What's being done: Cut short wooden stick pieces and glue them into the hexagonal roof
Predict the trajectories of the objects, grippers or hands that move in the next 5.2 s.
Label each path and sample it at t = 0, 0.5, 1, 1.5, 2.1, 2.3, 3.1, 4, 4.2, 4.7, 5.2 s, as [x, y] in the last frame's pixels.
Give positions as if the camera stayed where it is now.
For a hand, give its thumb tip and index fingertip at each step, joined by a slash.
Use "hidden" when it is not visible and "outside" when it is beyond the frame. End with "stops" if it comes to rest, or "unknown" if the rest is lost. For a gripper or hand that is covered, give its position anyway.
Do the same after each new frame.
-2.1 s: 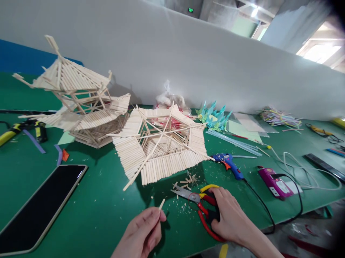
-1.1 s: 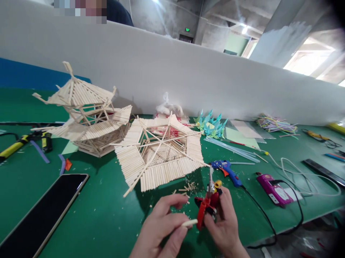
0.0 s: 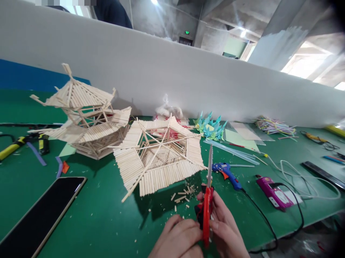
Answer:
red and yellow scissors: [208, 191] [206, 190] [207, 190] [200, 195] [199, 196] [200, 195] [209, 187] [193, 183] [193, 182] [191, 190] [195, 190]
short wooden stick: hidden hidden hidden [186, 214] [171, 201] [172, 198] [174, 206] [190, 229] [191, 231] [178, 192] [179, 192]
right hand: [213, 218]/[209, 192] [204, 210]/[206, 189] [197, 206]/[202, 189] [185, 221]/[197, 191] [189, 222]/[196, 191] [187, 220]/[194, 190] [193, 193]/[200, 189] [189, 197]/[190, 188] [192, 201]/[190, 185] [196, 220]/[188, 190] [199, 217]/[195, 187]

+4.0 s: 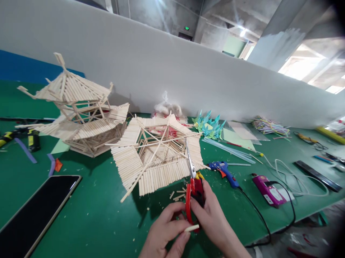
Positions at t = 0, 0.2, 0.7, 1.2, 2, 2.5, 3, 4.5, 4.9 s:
red and yellow scissors: [194, 182] [193, 181] [191, 189] [194, 189] [197, 185] [203, 180] [202, 175] [214, 178] [208, 181]
short wooden stick: [191, 229] [192, 230] [180, 192] [180, 191] [184, 185] [185, 192] [198, 220] [205, 210] [202, 198]
left hand: [191, 231]/[204, 227] [192, 233]/[205, 231] [182, 197]/[189, 204] [182, 197]/[187, 202] [185, 190]/[188, 204] [188, 197]/[189, 212] [190, 221]/[196, 221] [193, 210]/[199, 200] [194, 208]/[197, 199]
right hand: [189, 196]/[190, 187] [192, 200]/[191, 184] [196, 218]/[188, 189] [199, 215]/[195, 186] [196, 208]/[197, 182] [201, 199]/[204, 177] [197, 192]/[204, 175] [200, 191]/[210, 185] [201, 190]/[199, 176]

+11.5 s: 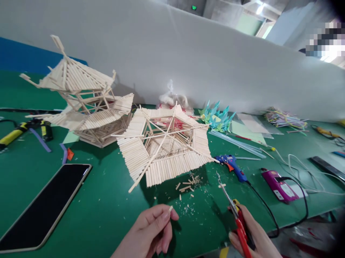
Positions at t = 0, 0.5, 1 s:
red and yellow scissors: [236, 214] [209, 213] [201, 217]
left hand: [173, 206]/[178, 221] [178, 202]/[181, 216] [181, 206]/[177, 231]
right hand: [226, 229]/[230, 207] [211, 239]/[210, 212] [209, 245]/[203, 211]

